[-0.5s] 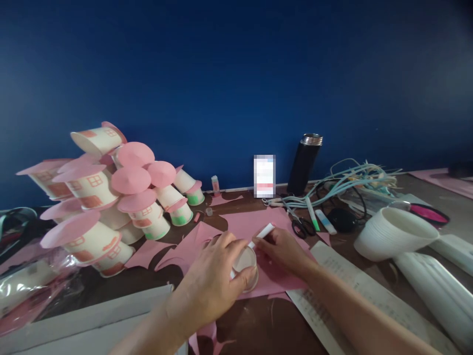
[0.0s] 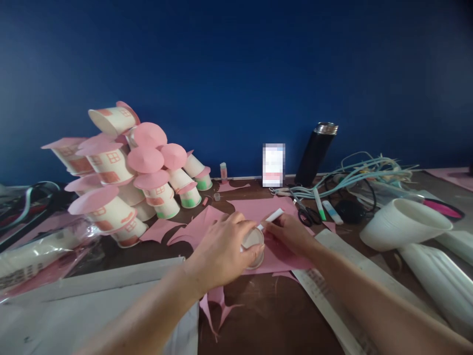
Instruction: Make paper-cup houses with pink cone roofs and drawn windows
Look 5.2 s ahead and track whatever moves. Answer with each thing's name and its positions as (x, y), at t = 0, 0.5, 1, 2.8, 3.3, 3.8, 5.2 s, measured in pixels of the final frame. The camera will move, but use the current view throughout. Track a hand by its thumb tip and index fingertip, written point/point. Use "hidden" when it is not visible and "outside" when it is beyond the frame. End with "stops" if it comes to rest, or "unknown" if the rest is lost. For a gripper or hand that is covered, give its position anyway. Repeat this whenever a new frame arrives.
white marker pen: (271, 219) (271, 217) (270, 215) hidden hidden (322, 255) (254, 302)
left hand: (261, 244)/(260, 230) (261, 244)/(255, 233) (258, 244)/(251, 241) (261, 245)/(252, 241) (261, 245)/(252, 238) (261, 245)/(250, 245) (262, 246)/(251, 243)
right hand: (262, 222)/(266, 231) (259, 224)/(257, 222) (257, 220)/(256, 224) (236, 228)/(235, 223) (232, 226)/(234, 220) (307, 251)/(304, 251) (259, 299)/(242, 291)

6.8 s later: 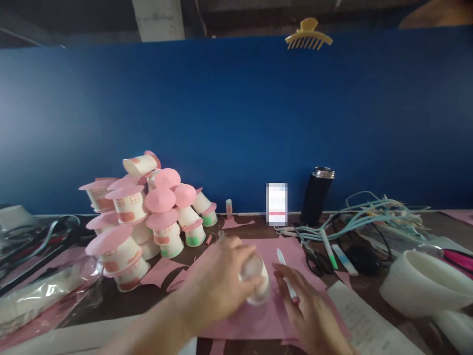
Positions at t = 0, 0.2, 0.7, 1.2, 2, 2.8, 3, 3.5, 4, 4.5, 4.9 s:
small white paper cup: (255, 278) (243, 221) (237, 222) stops
white marker pen: (286, 273) (285, 275) (285, 275) (291, 276) (288, 282) (289, 298) (296, 304) (296, 312) (320, 275) (330, 246) (342, 255)
small pink pen cap: (209, 239) hidden hidden hidden hidden (254, 274) (251, 274) (260, 291) (295, 255) hidden hidden
left hand: (260, 273)/(254, 249) (248, 214)/(239, 202) (243, 216)/(237, 209) (216, 222)/(220, 227) (214, 234)/(213, 236) (247, 272)/(252, 276) (246, 275)/(252, 275) (252, 287)/(259, 288) (251, 284)/(253, 262) (232, 267)/(239, 256) (225, 260)/(233, 255)
right hand: (283, 280)/(274, 267) (282, 282)/(272, 268) (281, 284)/(270, 266) (295, 295)/(277, 265) (286, 297)/(272, 275) (287, 310)/(275, 283) (296, 309)/(279, 293) (288, 307)/(274, 298) (308, 271)/(297, 258) (323, 261)/(317, 249) (318, 261)/(318, 252)

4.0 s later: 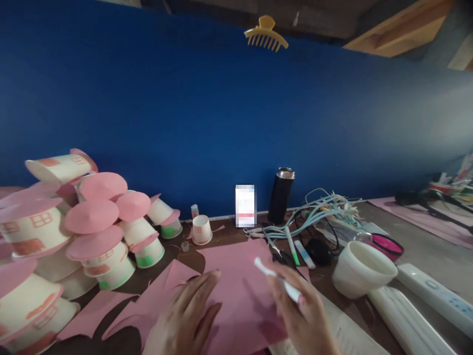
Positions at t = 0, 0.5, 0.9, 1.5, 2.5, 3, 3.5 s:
white marker pen: (282, 283) (293, 245) (303, 253) stops
black-handled scissors: (281, 256) (281, 256) (282, 261) (291, 255) (286, 263) (273, 278) (269, 293)
pink paper sheet with cut-outs: (236, 299) (236, 299) (236, 299) (243, 311) hidden (218, 260) (214, 278)
left hand: (214, 306)/(216, 279) (193, 287)/(203, 272) (185, 281)/(196, 271) (226, 260)/(222, 250) (174, 240)/(166, 221) (181, 281)/(174, 257) (173, 263)/(174, 258)
right hand: (271, 279)/(262, 266) (287, 261)/(282, 249) (283, 261)/(283, 252) (284, 259)/(277, 243) (280, 260)/(269, 248) (264, 282)/(258, 263) (261, 297)/(254, 291)

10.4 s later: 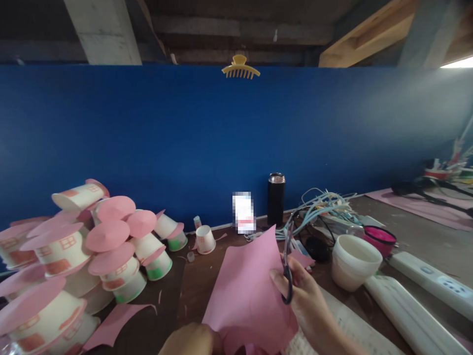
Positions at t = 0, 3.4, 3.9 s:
black-handled scissors: (287, 270) (266, 294) (284, 267)
pink paper sheet with cut-outs: (250, 294) (228, 284) (233, 277)
left hand: outside outside (196, 322)/(202, 292)
right hand: (268, 270)/(272, 269) (266, 292)/(261, 303) (272, 254)/(271, 269)

